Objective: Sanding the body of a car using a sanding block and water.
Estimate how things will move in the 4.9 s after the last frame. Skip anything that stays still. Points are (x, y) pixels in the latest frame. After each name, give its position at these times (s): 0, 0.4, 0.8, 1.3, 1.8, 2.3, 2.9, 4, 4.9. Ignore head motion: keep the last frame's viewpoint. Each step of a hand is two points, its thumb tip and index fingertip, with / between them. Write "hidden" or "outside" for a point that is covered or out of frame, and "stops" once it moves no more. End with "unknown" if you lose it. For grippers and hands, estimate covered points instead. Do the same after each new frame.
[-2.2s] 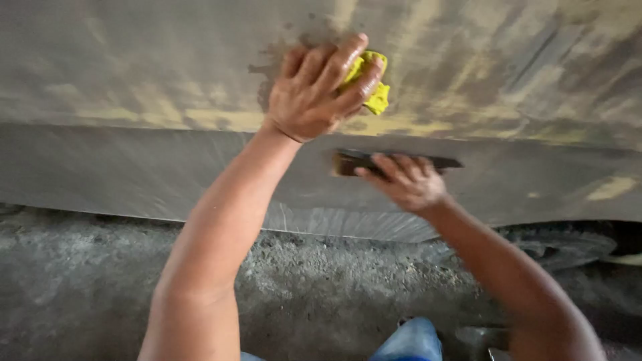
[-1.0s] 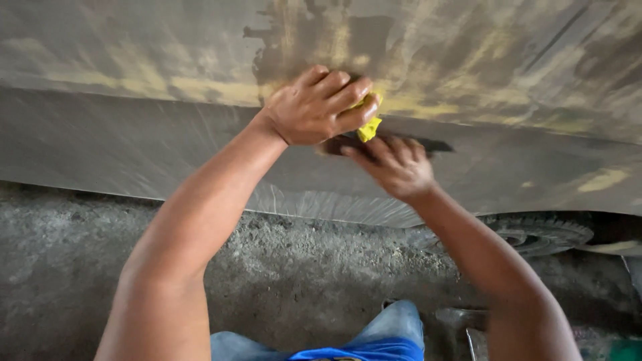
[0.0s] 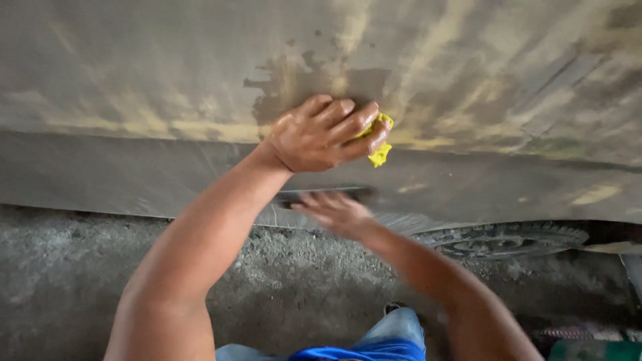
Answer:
long dark sanding block: (324, 199) (335, 179) (395, 185) (347, 203) (319, 186) (353, 161) (360, 156) (413, 177) (346, 165)
yellow and dark sponge cloth: (377, 138) (383, 137) (373, 122) (377, 121) (376, 126) stops
left hand: (374, 139)/(385, 120) (379, 129)/(389, 118) (367, 119)/(376, 105) (370, 121)/(381, 105) (374, 125)/(381, 108) (375, 125)/(382, 108) (371, 123)/(383, 110) (364, 119)/(379, 106) (368, 123)/(380, 110)
right hand: (326, 217)/(293, 204) (307, 191)/(289, 181) (377, 197)/(358, 190) (347, 222)/(313, 208) (304, 200)/(283, 192) (346, 170)/(325, 150) (323, 172)/(332, 151) (397, 190)/(376, 175) (330, 184)/(304, 174)

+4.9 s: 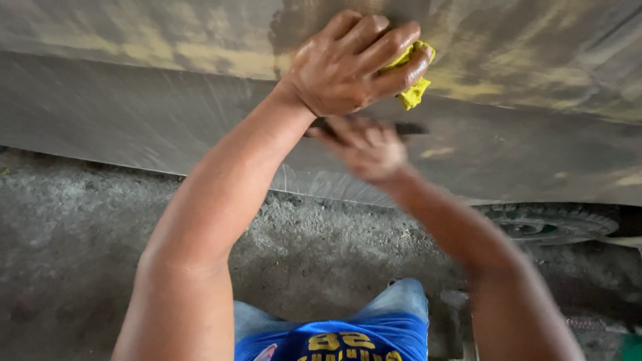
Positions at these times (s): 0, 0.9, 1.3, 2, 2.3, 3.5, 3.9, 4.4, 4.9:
long dark sanding block: (366, 127) (365, 169) (361, 125) (350, 131) (409, 161) (410, 167) (332, 160) (344, 146) (374, 130)
left hand: (402, 69)/(420, 50) (401, 66)/(422, 46) (401, 73)/(418, 51) (399, 70)/(421, 51) (400, 71)/(418, 50) (400, 71)/(416, 51) (399, 68)/(420, 51) (401, 75)/(418, 59) (404, 84)/(420, 55)
right hand: (347, 147)/(321, 135) (369, 196)/(331, 174) (341, 138)/(312, 126) (337, 140)/(306, 133) (406, 180)/(371, 166) (402, 178)/(373, 170) (331, 188)/(299, 165) (329, 159)/(299, 142) (349, 145)/(330, 126)

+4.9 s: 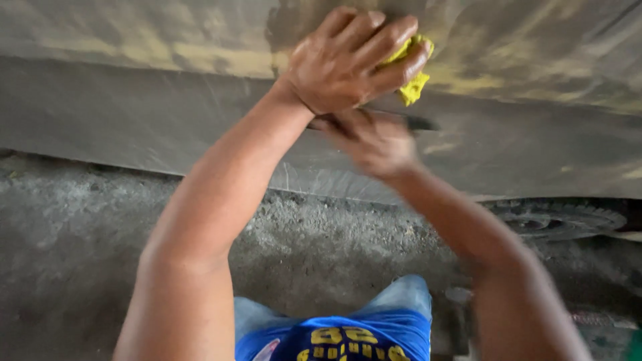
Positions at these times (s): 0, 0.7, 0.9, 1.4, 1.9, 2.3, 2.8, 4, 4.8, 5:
long dark sanding block: (373, 122) (368, 130) (399, 167) (398, 140) (416, 173) (474, 175) (614, 315) outside outside outside
yellow and dark sponge cloth: (412, 68) (401, 54) (394, 46) (423, 28) (475, 27) (545, 40) outside outside outside outside
left hand: (403, 74)/(419, 44) (391, 55)/(410, 34) (377, 49)/(398, 26) (425, 27)/(406, 3) (444, 45)/outside (512, 28)/(533, 6) outside outside outside outside
right hand: (348, 138)/(329, 118) (360, 150)/(325, 134) (401, 190)/(368, 169) (392, 167)/(370, 121) (426, 126)/(392, 120) (499, 148)/(476, 120) outside/(632, 284) outside outside outside

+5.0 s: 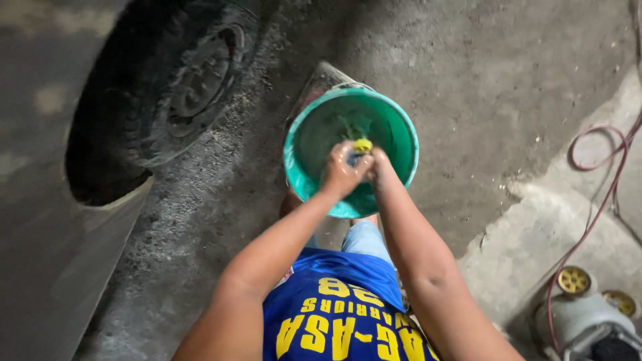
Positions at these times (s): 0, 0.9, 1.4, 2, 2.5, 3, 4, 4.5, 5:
long dark sanding block: (345, 168) (341, 152) (336, 138) (344, 148) (341, 141) (200, 168) outside outside outside
yellow and dark sponge cloth: (359, 150) (318, 128) (322, 107) (331, 124) (326, 107) (139, 176) outside outside outside
left hand: (367, 160)/(359, 145) (337, 125)/(332, 116) (326, 114)/(321, 108) (340, 115)/(327, 112) (344, 115)/(326, 99) (159, 185)/(127, 163) outside outside outside
right hand: (361, 145)/(350, 146) (347, 124)/(341, 128) (335, 126)/(324, 128) (346, 122)/(342, 125) (340, 112)/(328, 111) (167, 151)/(150, 152) outside outside outside

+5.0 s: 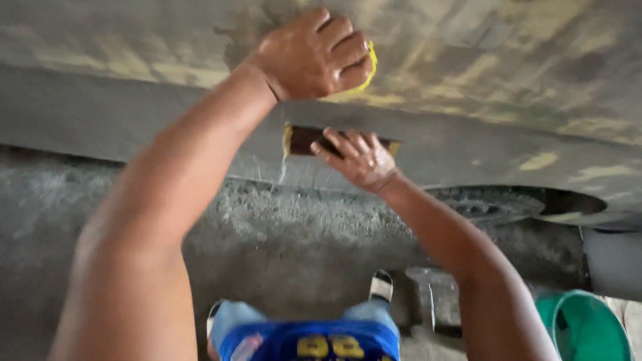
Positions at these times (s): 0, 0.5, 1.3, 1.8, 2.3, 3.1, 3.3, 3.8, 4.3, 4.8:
long dark sanding block: (339, 144) (408, 157) (356, 136) (402, 141) (380, 164) (364, 139) (301, 145) (365, 127) (404, 152) (368, 178)
yellow and dark sponge cloth: (365, 68) (367, 67) (366, 81) (366, 74) (369, 74) (371, 75) (378, 79) (376, 76) (377, 74) (373, 80)
left hand: (352, 76)/(357, 62) (349, 60)/(353, 56) (361, 79)/(369, 67) (356, 70)/(364, 61) (357, 73)/(364, 66) (359, 74)/(369, 67) (365, 76)/(377, 68) (361, 74)/(372, 65) (359, 72)/(371, 65) (360, 79)/(372, 72)
right hand: (339, 160)/(316, 147) (394, 168)/(373, 153) (340, 157)/(318, 140) (381, 158)/(357, 143) (369, 181)/(346, 168) (347, 157)/(324, 144) (296, 164)/(270, 150) (350, 152)/(326, 138) (396, 178)/(368, 159) (361, 195)/(338, 178)

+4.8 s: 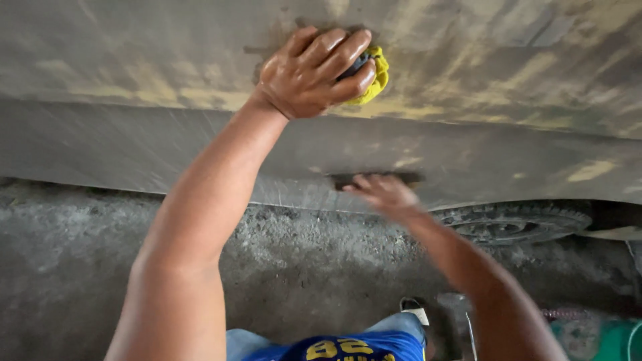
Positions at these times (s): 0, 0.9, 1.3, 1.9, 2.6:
long dark sanding block: (376, 182) (357, 138) (392, 163) (369, 158) (380, 169)
yellow and dark sponge cloth: (368, 74) (368, 75) (365, 70) (360, 92) (369, 156)
left hand: (355, 75)/(365, 65) (355, 74)/(365, 64) (353, 73)/(361, 63) (365, 105)/(365, 75) (351, 211)/(357, 128)
right hand: (371, 200)/(344, 184) (351, 159)/(320, 149) (389, 185)/(356, 170) (363, 177)/(346, 154) (361, 191)/(376, 139)

